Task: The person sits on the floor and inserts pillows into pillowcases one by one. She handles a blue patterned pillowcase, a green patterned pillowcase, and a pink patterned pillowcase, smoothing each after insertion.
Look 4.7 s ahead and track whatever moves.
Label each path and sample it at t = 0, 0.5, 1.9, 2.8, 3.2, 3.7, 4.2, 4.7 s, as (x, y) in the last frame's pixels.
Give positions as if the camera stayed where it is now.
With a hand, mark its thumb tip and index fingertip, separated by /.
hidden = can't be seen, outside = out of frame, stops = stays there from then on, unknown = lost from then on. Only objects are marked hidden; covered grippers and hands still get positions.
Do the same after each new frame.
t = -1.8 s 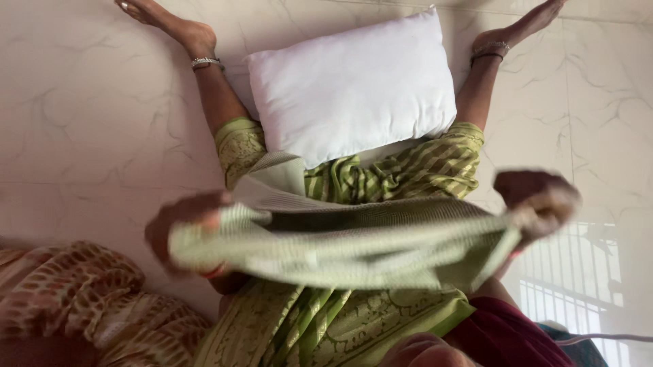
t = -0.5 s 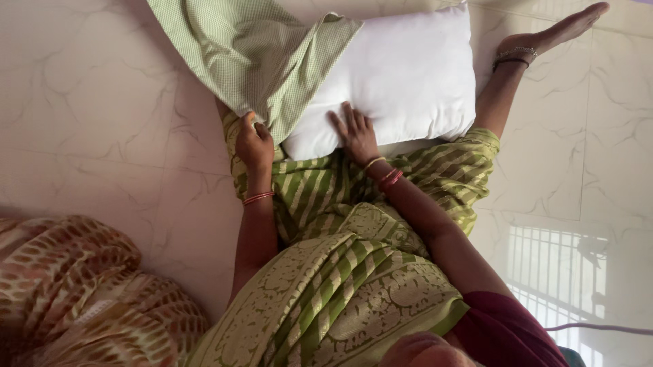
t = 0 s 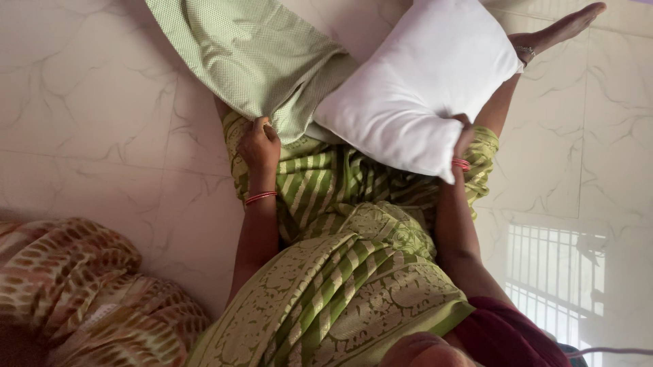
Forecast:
white pillow: (423, 87) (394, 94) (393, 122) (364, 115) (383, 114) (387, 116) (400, 110) (382, 111)
green checked pillowcase: (255, 56) (253, 51) (253, 51) (253, 51) (236, 35) (234, 34) (279, 61) (281, 65)
left hand: (266, 125)/(264, 118) (282, 129)/(285, 114) (313, 144)/(317, 128) (288, 105)/(279, 103) (258, 79)/(256, 83) (298, 102)/(298, 101) (353, 148)/(353, 144) (337, 135)/(327, 130)
right hand: (460, 115)/(453, 107) (468, 119)/(454, 112) (352, 154)/(324, 115) (327, 114)/(343, 76) (318, 118)/(334, 78) (316, 89)/(326, 77) (343, 64)/(348, 54) (374, 94)/(411, 56)

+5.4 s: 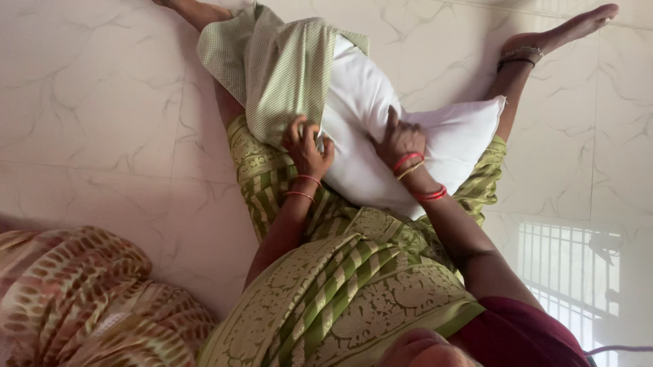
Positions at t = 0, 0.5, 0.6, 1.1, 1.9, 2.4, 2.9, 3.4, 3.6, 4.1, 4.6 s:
white pillow: (380, 133) (365, 143) (365, 142) (416, 158) (378, 130) (387, 115) (390, 117) (402, 111) (404, 112) (380, 121) (375, 121)
green checked pillowcase: (281, 73) (259, 83) (259, 85) (310, 94) (338, 63) (328, 64) (328, 62) (332, 67) (331, 70) (325, 66) (326, 58)
left hand: (323, 136)/(317, 129) (312, 66)/(306, 33) (322, 63)/(324, 41) (397, 149)/(399, 144) (318, 135)/(308, 118) (316, 139)/(299, 117) (311, 133)/(307, 133) (343, 149)/(339, 147) (347, 151)/(345, 150) (336, 151)/(317, 143) (340, 188)/(340, 185)
right hand: (364, 137)/(395, 106) (366, 179)/(363, 147) (365, 181)/(359, 152) (359, 169)/(363, 159) (387, 104)/(416, 80) (352, 173)/(359, 121) (349, 141)/(355, 101) (357, 102)/(361, 102) (362, 95)/(370, 94) (396, 84)/(410, 71) (404, 111)/(421, 104)

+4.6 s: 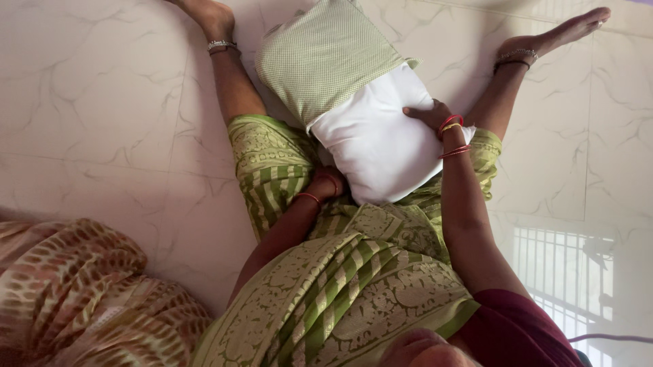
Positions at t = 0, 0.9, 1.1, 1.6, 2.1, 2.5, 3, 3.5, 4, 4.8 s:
white pillow: (375, 120) (378, 130) (374, 135) (402, 162) (367, 158) (392, 128) (393, 121) (398, 120) (369, 129) (365, 140)
green checked pillowcase: (329, 56) (326, 54) (327, 59) (330, 71) (356, 78) (377, 54) (384, 46) (384, 49) (370, 47) (365, 61)
left hand: (339, 187)/(339, 184) (331, 126)/(321, 109) (339, 110)/(328, 79) (369, 130)/(384, 114) (392, 174)/(403, 155) (379, 155)/(387, 138) (330, 126)/(327, 115) (340, 133)/(345, 124) (320, 120)/(301, 104) (307, 106)/(305, 100)
right hand: (405, 112)/(422, 105) (374, 161)/(399, 111) (371, 174)/(391, 121) (363, 168)/(365, 152) (377, 139)/(394, 126) (417, 117)/(443, 115) (358, 148)/(382, 114) (371, 140)/(381, 97) (397, 142)/(398, 98) (387, 163)/(381, 130)

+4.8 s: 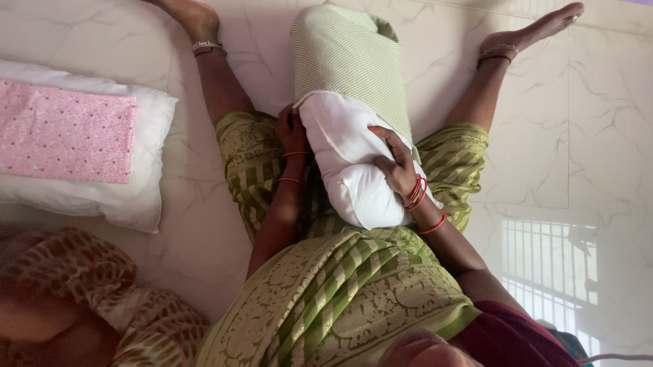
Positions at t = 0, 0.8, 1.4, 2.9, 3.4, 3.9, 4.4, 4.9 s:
white pillow: (355, 141) (374, 144) (383, 135) (362, 137) (373, 146) (365, 147) (359, 148) (356, 140)
green checked pillowcase: (352, 63) (306, 83) (306, 80) (309, 65) (296, 72) (313, 83) (368, 80) (369, 88)
left hand: (296, 109)/(294, 103) (347, 143)/(338, 153) (358, 170)/(347, 155) (341, 126)/(312, 90) (345, 140)/(343, 131) (385, 175)/(385, 162) (342, 149)/(342, 146) (324, 138)/(324, 137)
right hand: (378, 163)/(371, 131) (324, 159)/(324, 137) (324, 126)/(327, 104) (361, 183)/(354, 157) (329, 179)/(337, 149) (338, 129)/(352, 113) (404, 126)/(405, 133) (400, 126)/(401, 127)

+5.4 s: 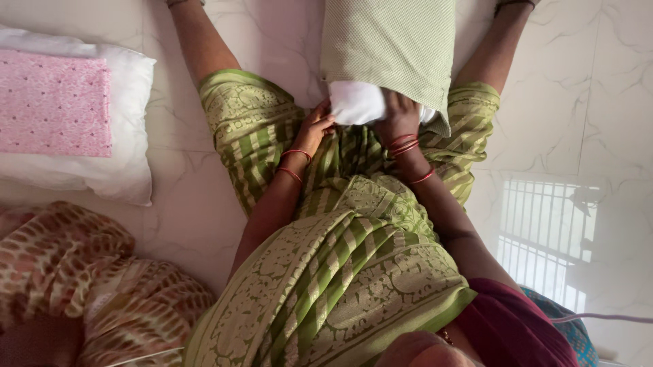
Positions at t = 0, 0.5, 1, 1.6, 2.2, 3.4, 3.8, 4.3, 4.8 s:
white pillow: (362, 102) (379, 92) (325, 127) (348, 115) (360, 122) hidden hidden hidden hidden
green checked pillowcase: (388, 43) (386, 32) (362, 54) (370, 49) (366, 55) (328, 36) (329, 46) (330, 40) (330, 27)
left hand: (331, 119)/(331, 102) (333, 112)/(321, 99) (313, 113)/(316, 110) (303, 131)/(314, 129) (289, 123)/(297, 137) (336, 143)/(335, 132) (321, 110)/(322, 102) (342, 51)/(318, 3) outside
right hand: (373, 117)/(385, 84) (400, 107)/(408, 83) (340, 152)/(316, 125) (346, 99)/(350, 92) (382, 148)/(387, 154) (399, 109)/(382, 89) (433, 80)/(424, 70) (372, 28)/(386, 3) outside

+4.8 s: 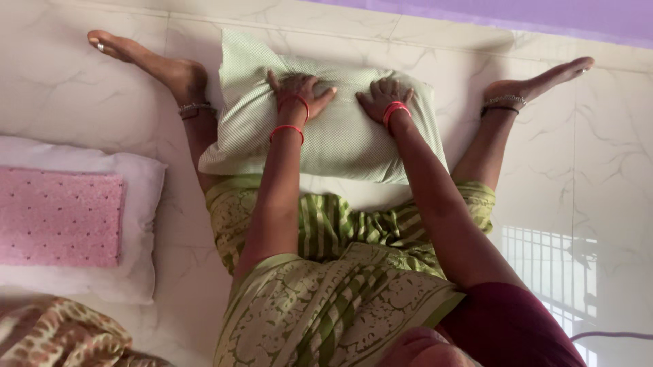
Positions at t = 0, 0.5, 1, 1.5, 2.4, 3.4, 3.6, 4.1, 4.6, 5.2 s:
green checked pillowcase: (329, 120) (332, 123) (348, 150) (347, 150) (461, 135) (361, 115) (360, 111) (359, 108) (361, 118) (352, 136)
left hand: (337, 93)/(313, 77) (332, 92)/(299, 66) (343, 127)/(311, 104) (307, 126)/(279, 108) (360, 208)/(338, 176) (358, 123)/(341, 90) (361, 117)/(341, 88) (363, 115)/(341, 83) (361, 119)/(335, 94) (350, 138)/(316, 112)
right hand: (357, 95)/(373, 83) (382, 91)/(391, 75) (398, 125)/(409, 110) (443, 104)/(441, 111) (556, 106)/(607, 93) (383, 121)/(401, 105) (382, 116)/(400, 99) (381, 111)/(401, 91) (378, 125)/(392, 111) (363, 147)/(389, 127)

